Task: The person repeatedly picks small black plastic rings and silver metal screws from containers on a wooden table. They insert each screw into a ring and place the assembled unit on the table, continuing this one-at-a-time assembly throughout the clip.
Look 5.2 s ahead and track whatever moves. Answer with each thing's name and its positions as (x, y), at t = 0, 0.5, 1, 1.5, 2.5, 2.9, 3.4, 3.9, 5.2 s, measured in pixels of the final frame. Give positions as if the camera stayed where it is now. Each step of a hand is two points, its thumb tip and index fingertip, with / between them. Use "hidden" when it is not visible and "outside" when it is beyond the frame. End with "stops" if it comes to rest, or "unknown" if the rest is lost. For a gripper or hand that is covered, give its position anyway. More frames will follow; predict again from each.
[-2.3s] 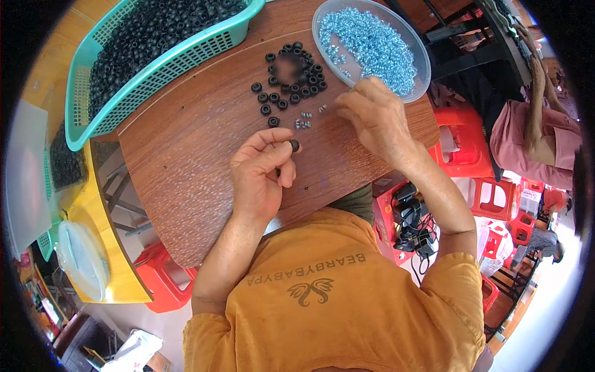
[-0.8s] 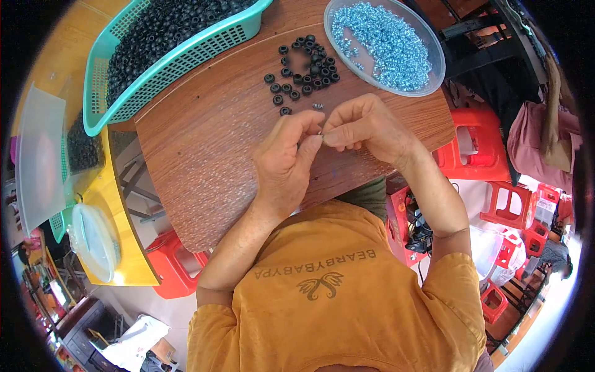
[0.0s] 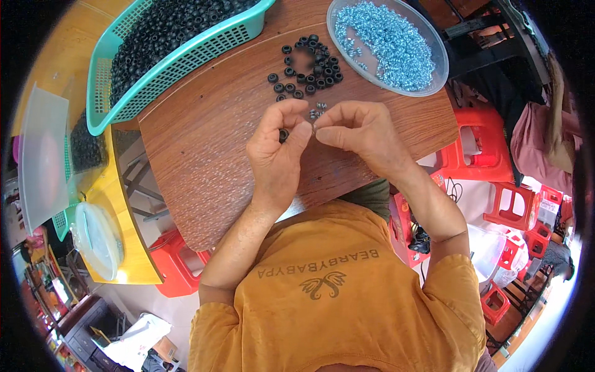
black plastic ring: (283, 136) (278, 128) (275, 127) (283, 131) (300, 138) (301, 135) (304, 139) (303, 135) (286, 125)
small silver screw: hidden hidden hidden (309, 127) (333, 122) (328, 128) (312, 137) hidden (286, 123)
left hand: (309, 125)/(304, 105) (303, 116)/(299, 105) (299, 116)/(297, 106) (300, 121)/(307, 116) (293, 124)/(312, 121) (287, 129)/(306, 122) (290, 129)/(297, 128) (291, 125)/(301, 124) (266, 121)/(276, 115)
right hand: (321, 132)/(320, 130) (324, 129)/(322, 120) (339, 102)/(338, 93) (316, 133)/(317, 124) (343, 121)/(341, 115) (337, 129)/(337, 120) (321, 142)/(323, 135) (322, 149)/(316, 132) (312, 152)/(309, 138)

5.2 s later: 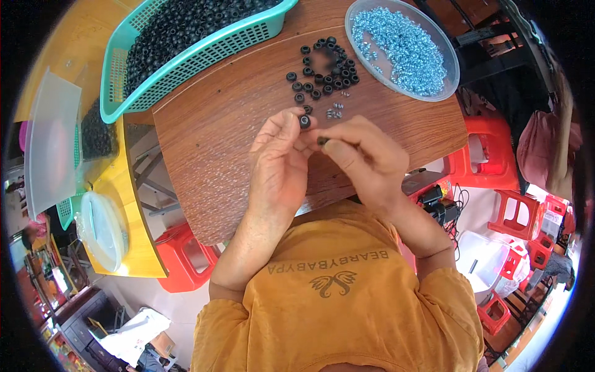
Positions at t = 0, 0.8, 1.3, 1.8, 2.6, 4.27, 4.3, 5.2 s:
black plastic ring: (305, 122) (314, 135) (315, 135) (324, 139) (321, 138) (327, 137) stops
small silver screw: (305, 120) (315, 135) (317, 136) (319, 136) (322, 138) hidden hidden hidden
small black plastic insert: (323, 141) (323, 139) (335, 137) (330, 136) (337, 134) (334, 137) (334, 137) (332, 133)
left hand: (286, 117)/(296, 111) (300, 131)/(305, 125) (308, 137)/(310, 124) (317, 141)/(319, 128) (313, 140)/(314, 129) (321, 143)/(316, 131) stops
right hand: (331, 149)/(328, 135) (330, 145)/(326, 134) (340, 142)/(336, 131) (336, 139)/(336, 127) (343, 139)/(342, 125) (340, 142)/(341, 137) (340, 142)/(342, 137) (342, 140)/(345, 128)

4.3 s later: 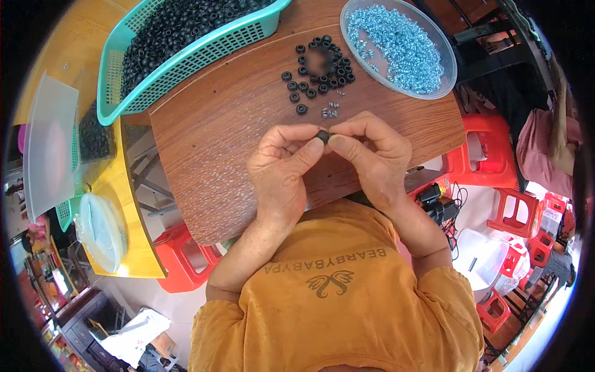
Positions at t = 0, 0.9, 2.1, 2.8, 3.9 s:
black plastic ring: (323, 137) (321, 133) (315, 117) (327, 119) hidden
left hand: (316, 143)/(311, 131) (313, 141)/(307, 132) (302, 124)/(295, 113) (314, 122)/(310, 110) unknown
right hand: (334, 141)/(337, 136) (337, 139)/(339, 128) (318, 128)/(325, 108) (333, 126)/(337, 105) (556, 225)/(564, 219)

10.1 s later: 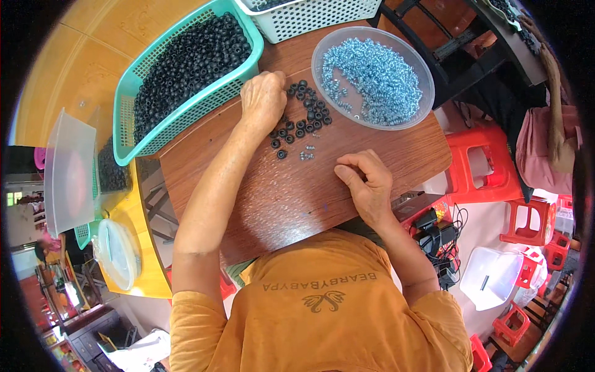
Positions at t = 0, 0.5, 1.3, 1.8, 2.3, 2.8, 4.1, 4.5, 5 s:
black plastic ring: hidden hidden (271, 161) (275, 166) (284, 167) (288, 173) (291, 174) (294, 176) (296, 178)
left hand: (282, 92)/(279, 85) (281, 92)/(282, 84) (261, 161)/(266, 152) (266, 167)/(269, 157) (278, 169)/(278, 159) (285, 177)/(282, 166) (286, 177)/(287, 165) (291, 181)/(287, 170) (294, 184)/(290, 172)
right hand: (341, 169)/(345, 164) (335, 152)/(336, 144) (326, 142)/(325, 138) (324, 141)/(328, 141) (294, 178)/(299, 177) (295, 176)/(301, 178) (304, 178)/(302, 170) (307, 180)/(305, 172) (307, 181)/(308, 174)

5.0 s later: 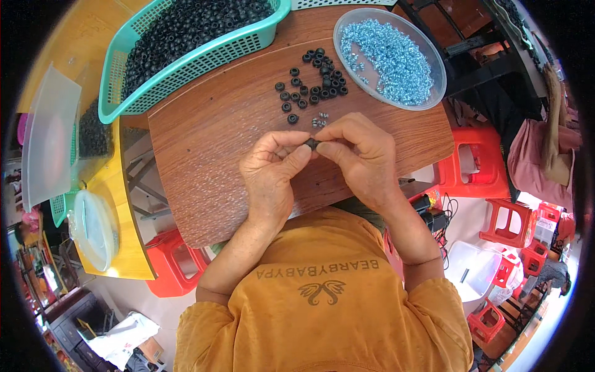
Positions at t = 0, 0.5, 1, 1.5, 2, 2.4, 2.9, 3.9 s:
left hand: (309, 150)/(304, 137) (307, 147)/(302, 134) (310, 150)/(307, 139) (300, 140)/(299, 131) (308, 145)/(304, 134) (304, 143)/(301, 134) stops
right hand: (323, 148)/(326, 140) (323, 148)/(327, 141) (322, 149)/(328, 144) (318, 146)/(321, 140) (323, 144)/(326, 137) (321, 145)/(322, 135) (321, 146)/(327, 126) (319, 142)/(323, 128)

